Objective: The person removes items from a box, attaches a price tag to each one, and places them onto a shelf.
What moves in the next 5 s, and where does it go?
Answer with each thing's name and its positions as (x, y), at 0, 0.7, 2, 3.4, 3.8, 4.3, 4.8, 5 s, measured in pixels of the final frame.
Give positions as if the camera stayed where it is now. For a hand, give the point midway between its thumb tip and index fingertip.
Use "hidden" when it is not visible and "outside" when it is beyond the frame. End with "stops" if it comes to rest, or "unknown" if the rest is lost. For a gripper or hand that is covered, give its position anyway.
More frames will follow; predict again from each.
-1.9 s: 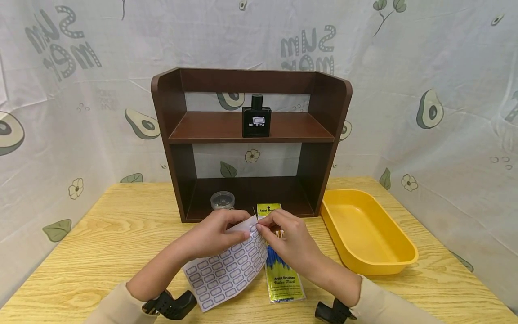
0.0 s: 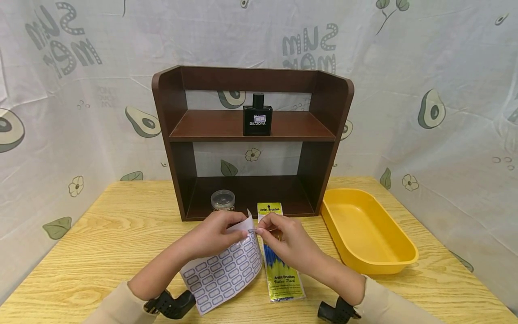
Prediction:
white sheet of price labels: (223, 268) (208, 270) (201, 278) stops
small white price label: (253, 231) (267, 225) (279, 232) (275, 239) stops
left hand: (253, 233) (234, 239) (221, 244) (267, 245) stops
right hand: (262, 233) (276, 229) (288, 234) (284, 239) stops

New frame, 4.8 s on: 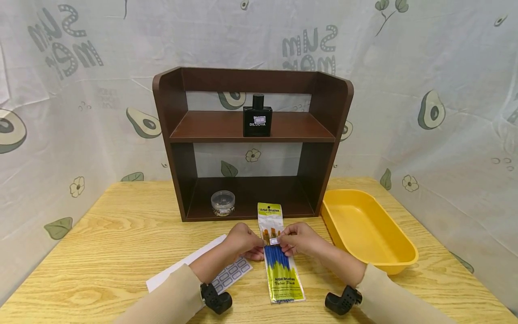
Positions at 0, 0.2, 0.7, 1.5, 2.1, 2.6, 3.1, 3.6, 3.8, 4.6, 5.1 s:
pack of artist paintbrushes: (279, 251) (279, 251) (279, 251) (279, 252) (279, 252) (279, 252) (279, 252) (280, 252) (280, 251) (277, 241) (275, 215)
small white price label: (274, 241) (274, 242) (275, 242) (275, 245) (275, 245) (275, 245) hidden hidden hidden (275, 234) (272, 207)
left hand: (270, 246) (271, 246) (270, 246) (270, 246) (270, 246) (269, 246) (270, 246) (272, 248) (274, 249) (272, 238) (269, 214)
right hand: (283, 242) (283, 242) (284, 243) (284, 246) (284, 245) (285, 245) (282, 245) (283, 245) (283, 245) (290, 238) (290, 234)

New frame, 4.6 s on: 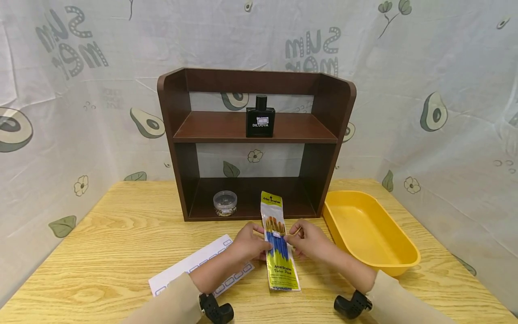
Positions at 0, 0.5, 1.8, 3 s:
pack of artist paintbrushes: (278, 241) (276, 216) (277, 190) hidden
small white price label: (277, 234) (274, 208) hidden hidden
left hand: (273, 238) (271, 215) (273, 204) unknown
right hand: (291, 239) (292, 235) (291, 200) unknown

